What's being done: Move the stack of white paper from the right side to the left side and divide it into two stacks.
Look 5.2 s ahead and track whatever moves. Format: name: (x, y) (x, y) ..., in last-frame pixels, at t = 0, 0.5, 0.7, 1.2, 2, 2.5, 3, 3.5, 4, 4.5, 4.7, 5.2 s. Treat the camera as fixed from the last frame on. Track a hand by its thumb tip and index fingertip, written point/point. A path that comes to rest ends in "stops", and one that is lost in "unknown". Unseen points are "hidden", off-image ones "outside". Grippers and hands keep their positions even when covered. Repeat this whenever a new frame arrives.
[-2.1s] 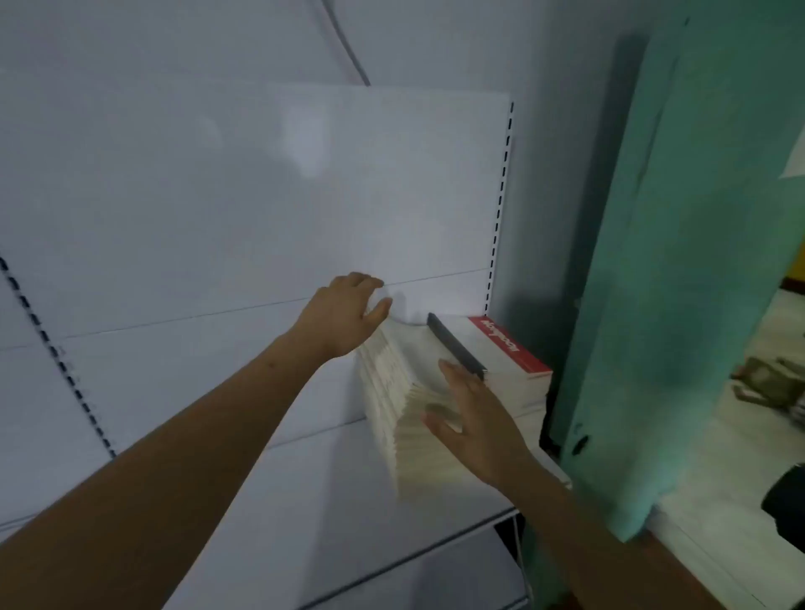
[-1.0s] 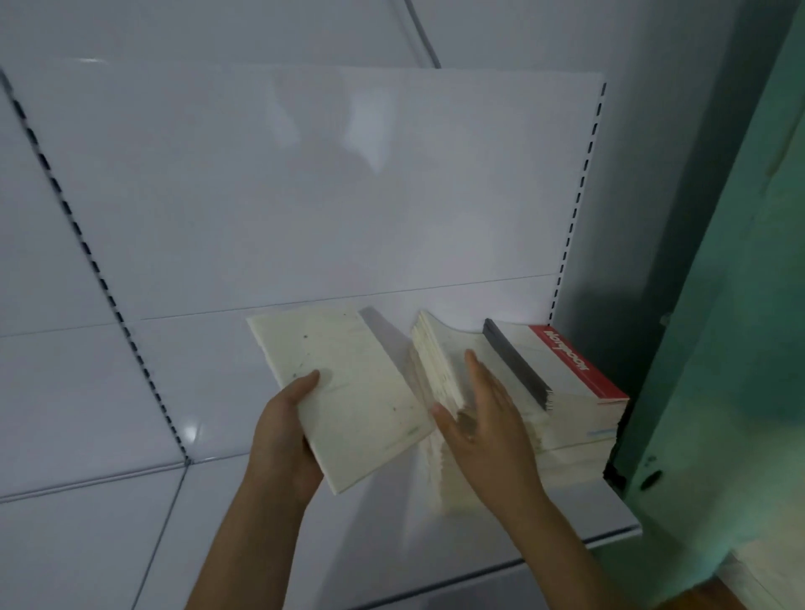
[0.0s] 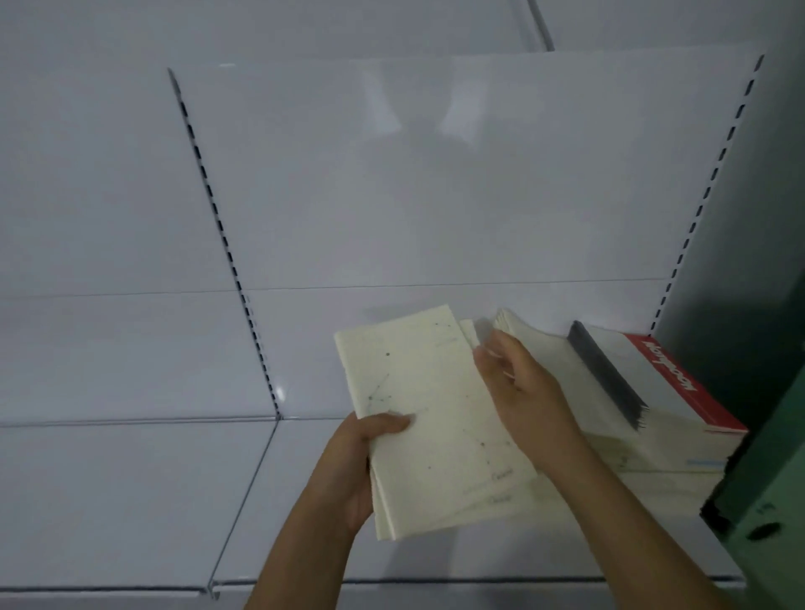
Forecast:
cream paper booklets: (430, 421) (258, 452) (86, 489) outside outside outside outside outside outside hidden hidden hidden
left hand: (419, 431)/(429, 398) (199, 521)/(209, 509) (5, 584)/(29, 554) outside outside outside outside outside outside outside outside (0, 604)/(99, 542)
right hand: (476, 349)/(483, 328) (301, 367)/(299, 371) (174, 380)/(189, 373) outside outside outside outside outside outside outside outside outside/(100, 460)

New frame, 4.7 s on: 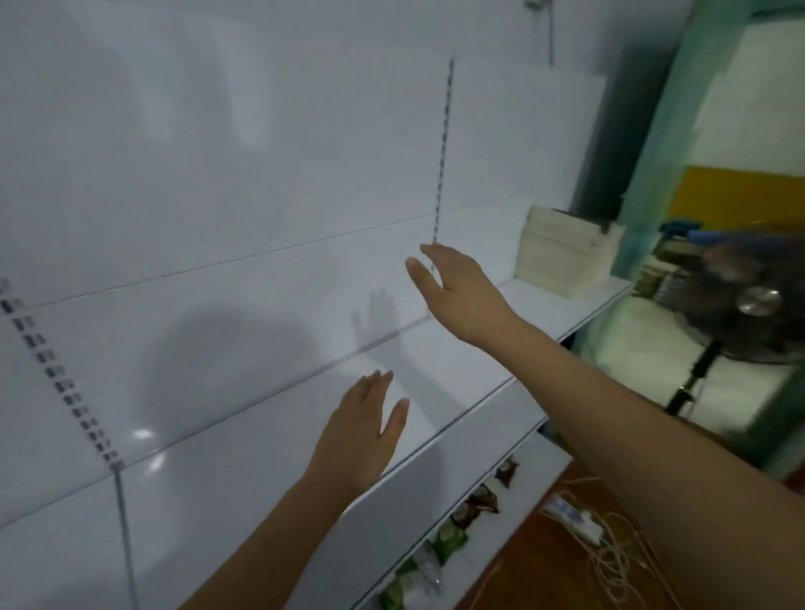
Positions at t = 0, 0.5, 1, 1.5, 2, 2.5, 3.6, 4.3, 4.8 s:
cream paper booklets: hidden hidden hidden (581, 213) (581, 213) (539, 243) (538, 247) (476, 278) (379, 374)
left hand: (403, 398)/(389, 365) (563, 332)/(550, 313) (586, 279)/(574, 268) (589, 254)/(568, 249) (578, 227)/(570, 228) (549, 236)/(542, 232) (557, 231)/(546, 233) (519, 283)/(506, 291) (444, 414)/(432, 413)
right hand: (411, 262)/(424, 244) (614, 225)/(626, 218) (619, 202)/(630, 196) (589, 221)/(586, 235) (597, 217)/(604, 228) (592, 228)/(586, 217) (573, 223)/(567, 211) (511, 228)/(505, 230) (425, 300)/(411, 304)

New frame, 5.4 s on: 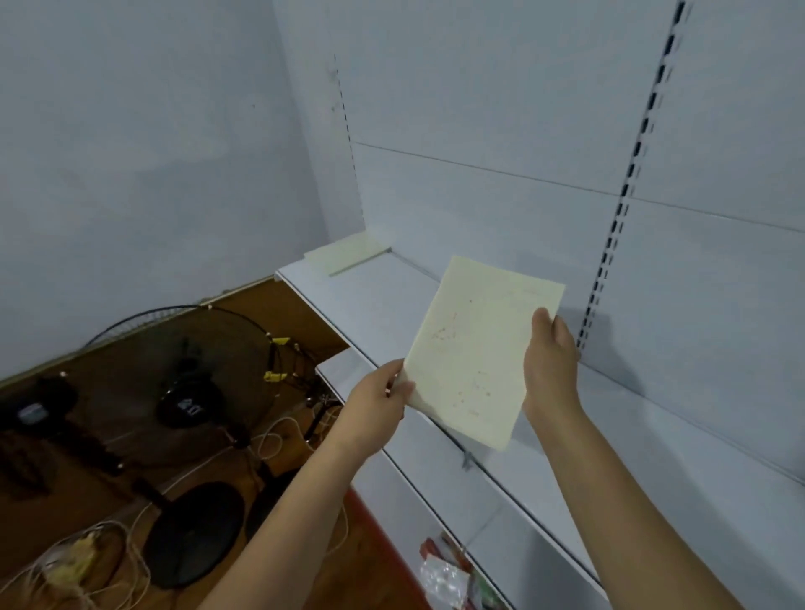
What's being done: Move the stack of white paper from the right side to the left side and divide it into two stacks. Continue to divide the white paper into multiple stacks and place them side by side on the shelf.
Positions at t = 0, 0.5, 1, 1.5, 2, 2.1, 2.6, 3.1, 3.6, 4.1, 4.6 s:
cream paper booklets: (482, 350) (396, 301) (388, 287) (387, 287) (385, 277) stops
left hand: (405, 374)/(417, 365) (361, 322)/(358, 290) (350, 288)/(358, 260) (348, 285)/(364, 264) (355, 274)/(370, 247) (369, 271)/(385, 245) (540, 403)/(586, 378) unknown
right hand: (539, 308)/(521, 309) (425, 268)/(416, 272) (406, 267)/(402, 278) (404, 258)/(402, 261) (412, 251)/(433, 257) (424, 244)/(447, 249) (655, 276)/(737, 281) unknown

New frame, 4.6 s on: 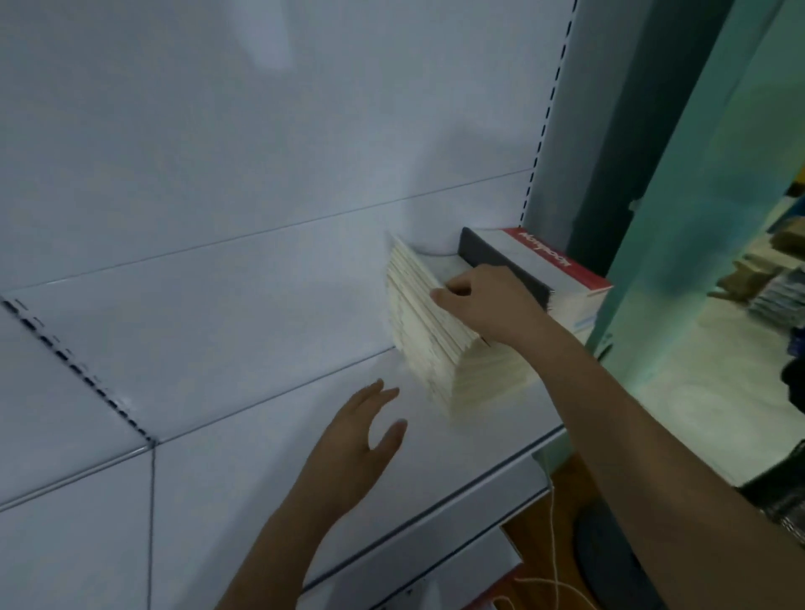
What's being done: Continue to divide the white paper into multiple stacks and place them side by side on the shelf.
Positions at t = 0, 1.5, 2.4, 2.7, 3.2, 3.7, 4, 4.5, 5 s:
cream paper booklets: (440, 279) (289, 378) outside outside hidden hidden hidden hidden hidden
left hand: (403, 419)/(400, 383) (232, 362)/(302, 352) outside unknown
right hand: (436, 291)/(464, 315) (286, 474)/(293, 402) (11, 484)/outside outside unknown

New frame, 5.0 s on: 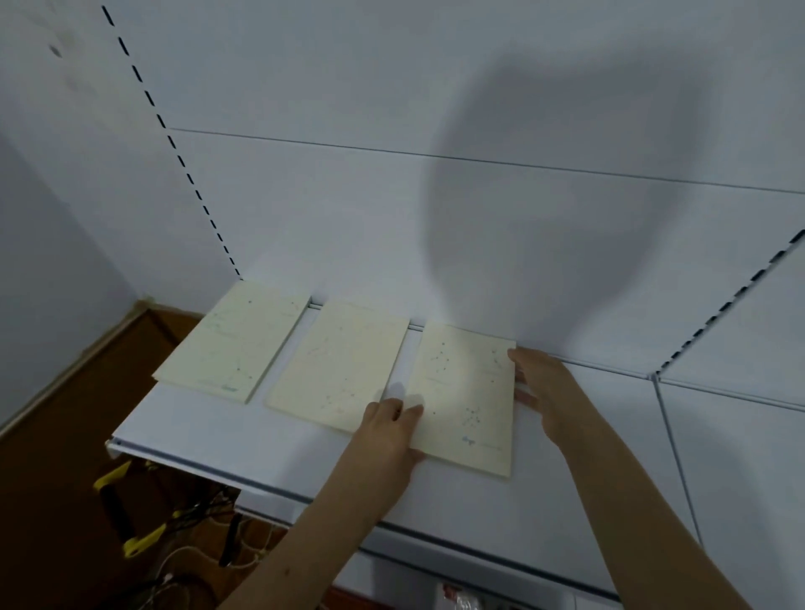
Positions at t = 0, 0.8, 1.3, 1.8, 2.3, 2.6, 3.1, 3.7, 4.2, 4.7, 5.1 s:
cream paper booklets: (463, 396) (447, 385) stops
left hand: (417, 448)/(416, 397) outside unknown
right hand: (507, 357)/(501, 358) outside unknown

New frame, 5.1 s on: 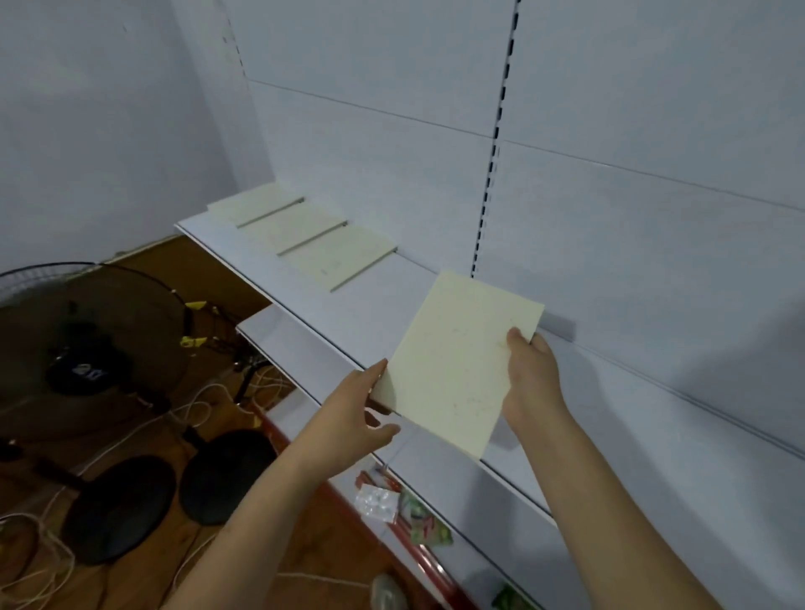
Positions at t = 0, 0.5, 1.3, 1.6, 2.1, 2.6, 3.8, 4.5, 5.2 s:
cream paper booklets: (459, 360) (400, 285) (383, 270) (374, 265) hidden hidden hidden hidden hidden
left hand: (403, 422)/(390, 353) (357, 305)/(362, 280) (352, 299)/(373, 267) (400, 313)/(421, 285) outside unknown
right hand: (511, 330)/(502, 328) (433, 275)/(432, 279) (431, 265)/(437, 276) (477, 243)/(503, 257) outside unknown

